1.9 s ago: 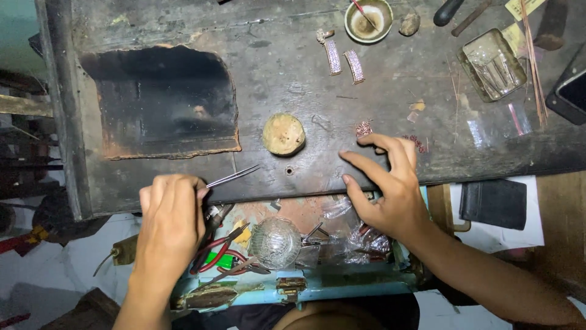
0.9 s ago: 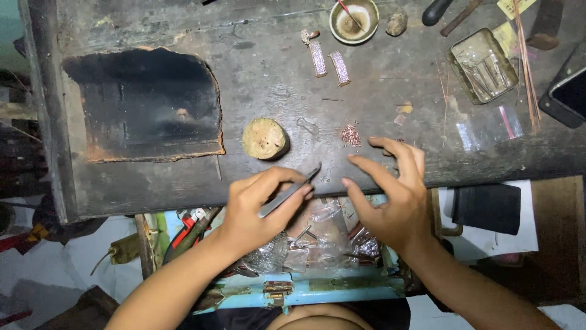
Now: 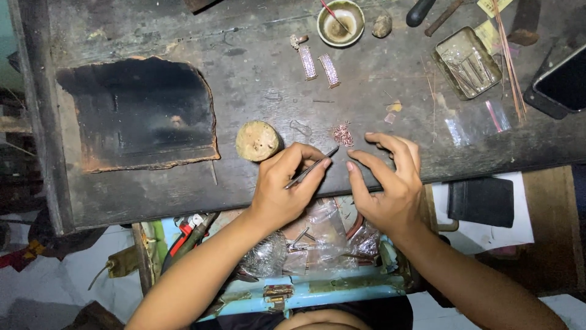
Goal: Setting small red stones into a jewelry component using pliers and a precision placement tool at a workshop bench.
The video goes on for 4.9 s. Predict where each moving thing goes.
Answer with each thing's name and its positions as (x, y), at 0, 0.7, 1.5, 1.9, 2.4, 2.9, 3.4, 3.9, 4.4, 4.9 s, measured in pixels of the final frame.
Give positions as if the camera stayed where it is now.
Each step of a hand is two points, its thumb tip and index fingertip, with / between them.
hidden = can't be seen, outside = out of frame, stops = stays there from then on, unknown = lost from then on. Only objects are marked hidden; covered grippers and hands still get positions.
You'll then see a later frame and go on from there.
metal tweezers: (312, 168) (312, 168) (296, 193) (303, 192) (302, 195) (300, 192) (312, 173) (314, 168) (314, 167) (309, 167)
left hand: (328, 162)/(324, 161) (326, 162)/(322, 161) (312, 184)/(306, 184) (316, 186)/(311, 181) (317, 185)/(314, 188) (313, 182)/(307, 182) (325, 163)/(322, 163) (329, 159)/(325, 157) (328, 159)/(325, 157) (323, 160)/(321, 160)
right hand: (350, 157)/(350, 153) (350, 157)/(351, 151) (505, 98)/outside (480, 116)/(555, 90) (349, 182)/(356, 164) (347, 177)/(354, 162) (348, 171)/(351, 163) (347, 171)/(351, 164) (350, 169)/(352, 162) (358, 166)/(376, 148)

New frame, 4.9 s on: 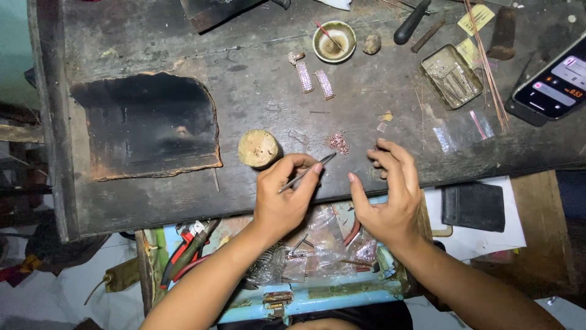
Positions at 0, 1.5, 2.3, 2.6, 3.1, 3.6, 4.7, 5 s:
metal tweezers: (308, 172) (296, 193) (298, 197) (299, 197) (314, 169) (300, 175) (273, 197) (272, 197)
left hand: (320, 165)/(319, 165) (313, 184)/(309, 187) (314, 186)/(310, 192) (314, 184)/(309, 190) (327, 161)/(324, 160) (317, 164)/(317, 165) (291, 191)/(293, 196) (288, 191)/(290, 195)
right hand: (353, 172)/(370, 153) (342, 176)/(342, 173) (344, 175)/(344, 171) (344, 174)/(345, 170) (345, 171)/(346, 167) (344, 173)/(348, 163) (325, 194)/(327, 191) (322, 199)/(325, 186)

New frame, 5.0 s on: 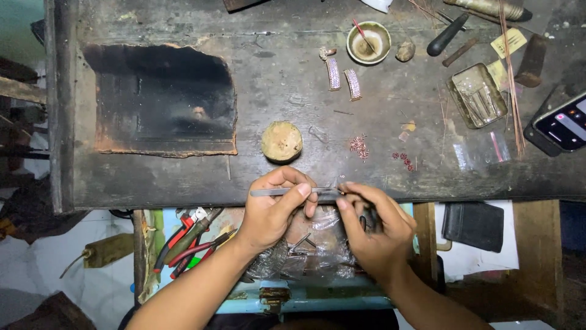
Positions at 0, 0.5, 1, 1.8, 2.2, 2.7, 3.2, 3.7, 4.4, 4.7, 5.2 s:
metal tweezers: (291, 192) (287, 187) (293, 188) (292, 189) (291, 190) (300, 192) (313, 194) (313, 198) (317, 196) (317, 198) (296, 191)
wooden drawer: (489, 253) (491, 243) (495, 210) stops
left hand: (309, 187)/(310, 191) (301, 180)/(302, 186) (309, 182)/(311, 185) (311, 182)/(311, 188) (310, 184)/(310, 188) (317, 185)/(315, 188) (327, 188)/(327, 188) (329, 191)/(327, 192) (332, 190)/(330, 190) (332, 189)/(334, 188) (309, 185)/(314, 188)
right hand: (341, 199)/(347, 186) (378, 261)/(381, 258) (376, 173)/(382, 163) (342, 192)/(348, 192) (344, 193)/(347, 195) (376, 176)/(373, 171) (374, 169)/(375, 166) (375, 169)/(376, 166) (374, 169)/(375, 166) (372, 169)/(373, 167) (348, 193)/(355, 194)

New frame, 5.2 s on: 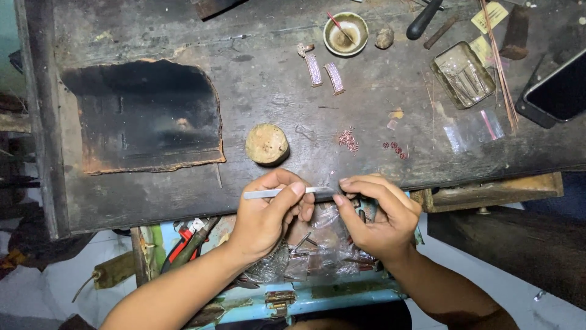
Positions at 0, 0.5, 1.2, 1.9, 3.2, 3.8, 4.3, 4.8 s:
metal tweezers: (286, 192) (281, 195) (284, 197) (284, 199) (309, 203) (314, 206) (315, 207) (317, 176)
left hand: (298, 186)/(304, 188) (299, 188)/(304, 187) (303, 192)/(308, 191) (302, 191)/(307, 192) (326, 193)/(324, 190) (328, 197)/(327, 194) (328, 196)/(328, 193) (329, 169)/(326, 165)
right hand: (336, 190)/(343, 190) (338, 191)/(345, 194) (340, 192)/(342, 195) (339, 193)/(341, 196) (368, 168)/(358, 174) (379, 162)/(363, 169) (379, 161)/(362, 168) (380, 154)/(367, 159)

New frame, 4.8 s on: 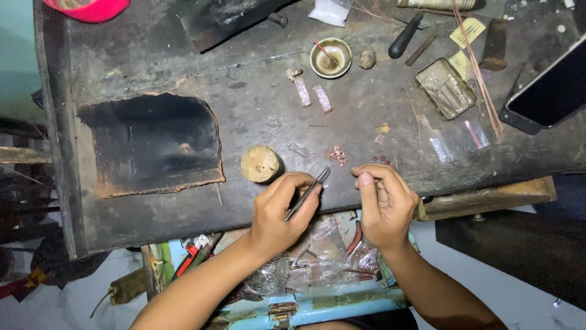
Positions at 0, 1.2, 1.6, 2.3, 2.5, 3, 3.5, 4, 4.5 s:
metal tweezers: (308, 194) (282, 212) (279, 209) (278, 208) (286, 209) (296, 213) (301, 224) (302, 222) (300, 217)
left hand: (319, 187)/(316, 184) (299, 207)/(296, 208) (295, 206)/(294, 203) (297, 202)/(295, 200) (303, 202)/(300, 202) (308, 203)/(307, 206) (314, 210)/(312, 213) (317, 211)/(314, 214) (314, 206)/(310, 208)
right hand: (368, 171)/(356, 176) (325, 195)/(325, 195) (325, 197)/(328, 201) (324, 195)/(328, 195) (348, 179)/(347, 180) (349, 178)/(346, 179) (348, 178)/(346, 180) (347, 177)/(345, 179) (351, 175)/(349, 176)

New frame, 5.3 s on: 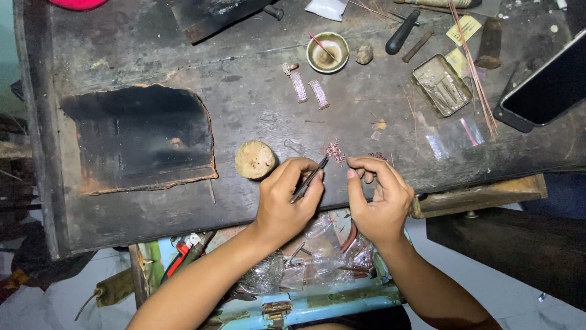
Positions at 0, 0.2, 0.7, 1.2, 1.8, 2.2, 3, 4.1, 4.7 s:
metal tweezers: (310, 179) (310, 177) (274, 203) (270, 204) (271, 206) (291, 216) (294, 215) (299, 227) (240, 211)
left hand: (319, 171)/(317, 169) (317, 170)/(317, 168) (290, 198)/(291, 198) (289, 202)/(292, 200) (288, 200)/(288, 198) (303, 205)/(300, 206) (304, 203)/(303, 208) (313, 214)/(310, 215) (255, 206)/(257, 202)
right hand: (354, 166)/(350, 166) (353, 168)/(348, 167) (314, 201)/(319, 194) (310, 203)/(314, 207) (316, 199)/(318, 195) (343, 177)/(342, 179) (341, 177)/(339, 180) (342, 175)/(339, 180) (320, 228)/(324, 222)

